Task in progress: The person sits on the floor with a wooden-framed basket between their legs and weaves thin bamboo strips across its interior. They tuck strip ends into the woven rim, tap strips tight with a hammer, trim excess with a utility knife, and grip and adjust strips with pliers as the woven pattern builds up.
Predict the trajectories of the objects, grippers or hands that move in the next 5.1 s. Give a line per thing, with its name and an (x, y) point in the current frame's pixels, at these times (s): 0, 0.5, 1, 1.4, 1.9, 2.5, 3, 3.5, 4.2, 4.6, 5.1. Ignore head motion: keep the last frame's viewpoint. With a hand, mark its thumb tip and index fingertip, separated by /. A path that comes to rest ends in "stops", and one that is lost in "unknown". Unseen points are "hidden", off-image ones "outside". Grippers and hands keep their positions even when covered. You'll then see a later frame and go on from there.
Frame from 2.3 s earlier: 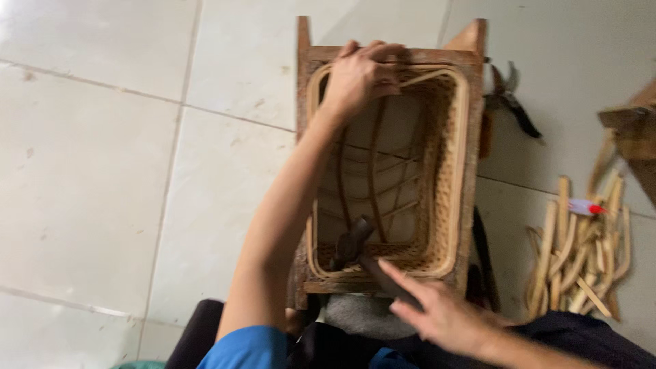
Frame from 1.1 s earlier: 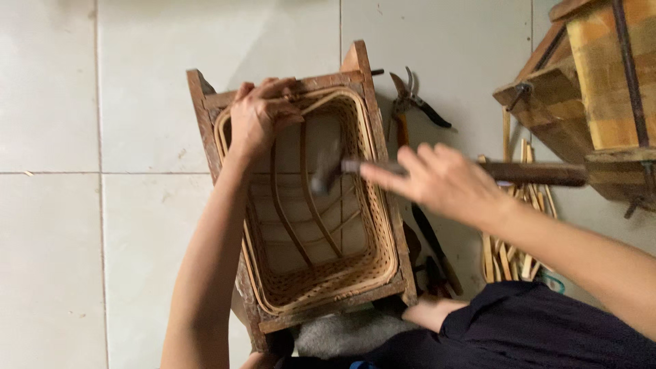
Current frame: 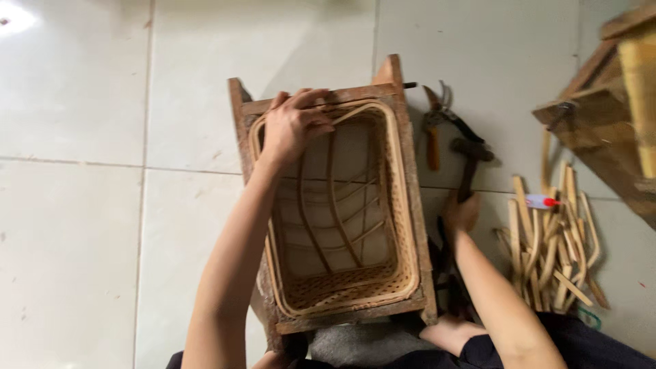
left hand: (331, 132)/(328, 123) (333, 128)/(329, 120) (330, 131)/(327, 122) (328, 126)/(324, 119) (328, 127)/(323, 118) (330, 125)/(326, 105) (328, 121)/(325, 106) (326, 120)/(323, 109) (323, 120)/(323, 107) (322, 114)/(321, 104) (323, 113)/(322, 105)
right hand: (454, 180)/(466, 185) (280, 224)/(288, 226) (268, 222)/(273, 228) (268, 224)/(282, 229) (408, 179)/(392, 167) (399, 181)/(386, 165) (394, 185)/(382, 170) (387, 181)/(373, 166) (333, 98)/(328, 118) (339, 102)/(333, 114) (337, 252)/(330, 243)

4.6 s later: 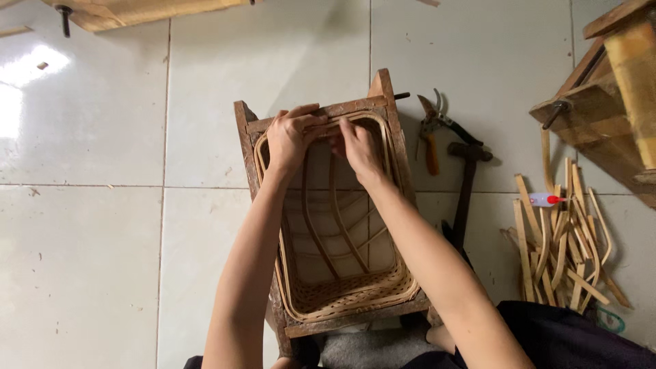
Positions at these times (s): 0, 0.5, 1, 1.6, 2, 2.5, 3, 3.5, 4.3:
curved bamboo strip: hidden hidden hidden hidden (522, 286) (549, 202) (383, 208) (387, 206) (389, 214)
left hand: (324, 127)/(322, 118) (324, 126)/(324, 119) (301, 126)/(312, 116) (304, 138)/(304, 131) (291, 140)/(292, 131) (302, 138)/(304, 126) (321, 132)/(321, 120) stops
right hand: (338, 114)/(334, 126) (334, 248)/(328, 239) (438, 311)/(420, 295) (519, 174)/(530, 177) (514, 236)/(515, 240) (550, 173)/(544, 177) (374, 106)/(362, 116) (355, 123)/(355, 136) (352, 146)/(345, 139)

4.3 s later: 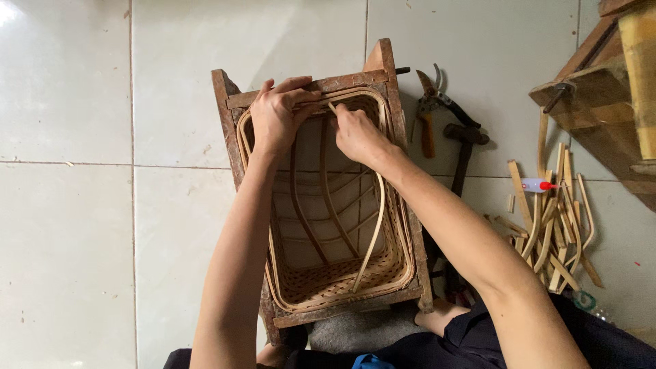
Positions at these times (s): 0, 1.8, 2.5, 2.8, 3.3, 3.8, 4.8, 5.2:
curved bamboo strip: hidden hidden (567, 321) (631, 309) (495, 106) (341, 192) (349, 196) (347, 195)
left hand: (317, 103)/(316, 95) (244, 119)/(242, 104) (273, 112)/(275, 88) (277, 110)/(279, 85) (286, 103)/(287, 96) stops
right hand: (345, 123)/(338, 116) (539, 266)/(546, 257) (634, 341)/(614, 338) outside (491, 136)/(478, 104) (339, 87)/(326, 103) (311, 132)/(317, 130) (312, 138)/(315, 131)

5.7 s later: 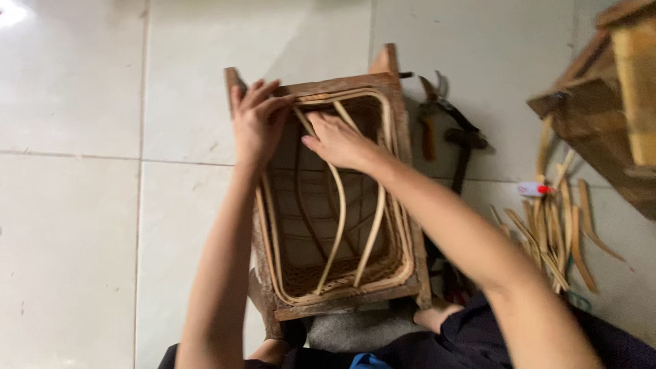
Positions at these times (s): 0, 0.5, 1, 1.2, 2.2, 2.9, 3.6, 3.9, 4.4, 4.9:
red-handled pliers: hidden hidden hidden (456, 282) (466, 194) (346, 148) (349, 147) (349, 146) (347, 147) (399, 151)
left hand: (290, 100)/(291, 91) (320, 105)/(323, 96) (287, 112)/(294, 106) (271, 120)/(286, 110) (286, 113)/(305, 96) (291, 113)/(310, 96) (291, 115)/(309, 97) (291, 116)/(310, 98) (291, 115)/(310, 97) (329, 92)/(344, 80)
right hand: (307, 137)/(314, 125) (340, 119)/(333, 98) (467, 262)/(465, 249) (446, 280)/(446, 263) (455, 210)/(428, 192) (340, 156)/(348, 157) (342, 153)/(348, 155) (339, 156)/(346, 159) (334, 153)/(344, 156) (386, 145)/(383, 154)

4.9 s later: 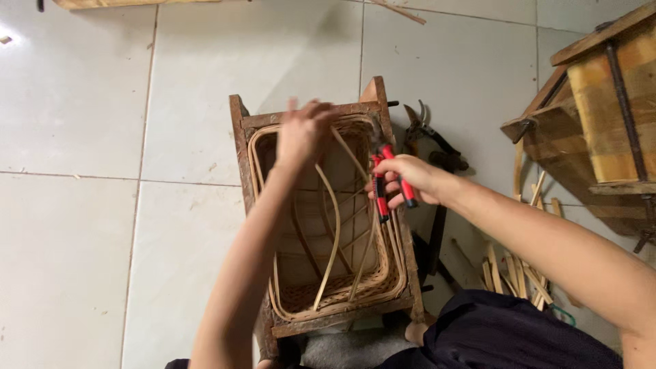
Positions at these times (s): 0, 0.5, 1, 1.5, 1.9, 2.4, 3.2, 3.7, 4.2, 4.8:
red-handled pliers: (387, 172) (383, 170) (382, 171) (381, 173) (380, 169) (384, 168) (389, 213) (324, 277) (323, 275) (330, 278)
left hand: (322, 120)/(336, 109) (355, 124)/(361, 112) (357, 127)/(359, 124) (354, 128)/(359, 122) (349, 127)/(357, 115) (358, 124)/(359, 122) (270, 200)/(272, 166) (285, 295)/(259, 255) (288, 295)/(264, 253) (289, 296)/(265, 253)
right hand: (375, 168)/(372, 177) (380, 163)/(366, 179) (373, 163)/(364, 176) (375, 166)/(367, 178) (370, 165)/(368, 173) (369, 156)/(367, 173) (381, 223)/(356, 207) (336, 289)/(325, 259) (341, 278)/(326, 262) (342, 284)/(324, 262)

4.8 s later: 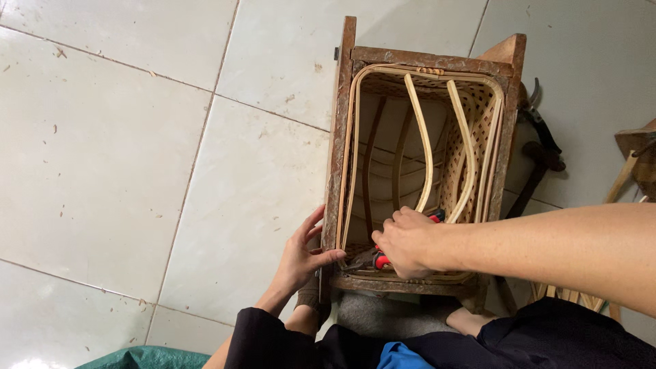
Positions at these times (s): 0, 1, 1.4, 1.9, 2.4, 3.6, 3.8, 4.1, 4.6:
woven basket in wooden frame: (420, 172) (418, 177) (411, 169) (361, 112) (360, 108) (343, 105) stops
red-handled pliers: (390, 249) (434, 246) (474, 184) (345, 165) (330, 164) (310, 147) (306, 146) (307, 146) (328, 162)
left hand: (344, 255)/(325, 205) (364, 300)/(377, 265) (319, 255)/(331, 249) (289, 188)/(252, 165) (297, 185)/(255, 160) (275, 172)/(238, 135) (277, 172)/(239, 136) (277, 174)/(240, 137) (253, 174)/(245, 149)
right hand: (404, 260)/(385, 231) (436, 253)/(424, 224) (502, 191)/(474, 170) (375, 167)/(355, 149) (352, 164)/(337, 149) (320, 155)/(320, 143) (316, 156)/(321, 145) (315, 154)/(319, 141) (350, 163)/(341, 148)

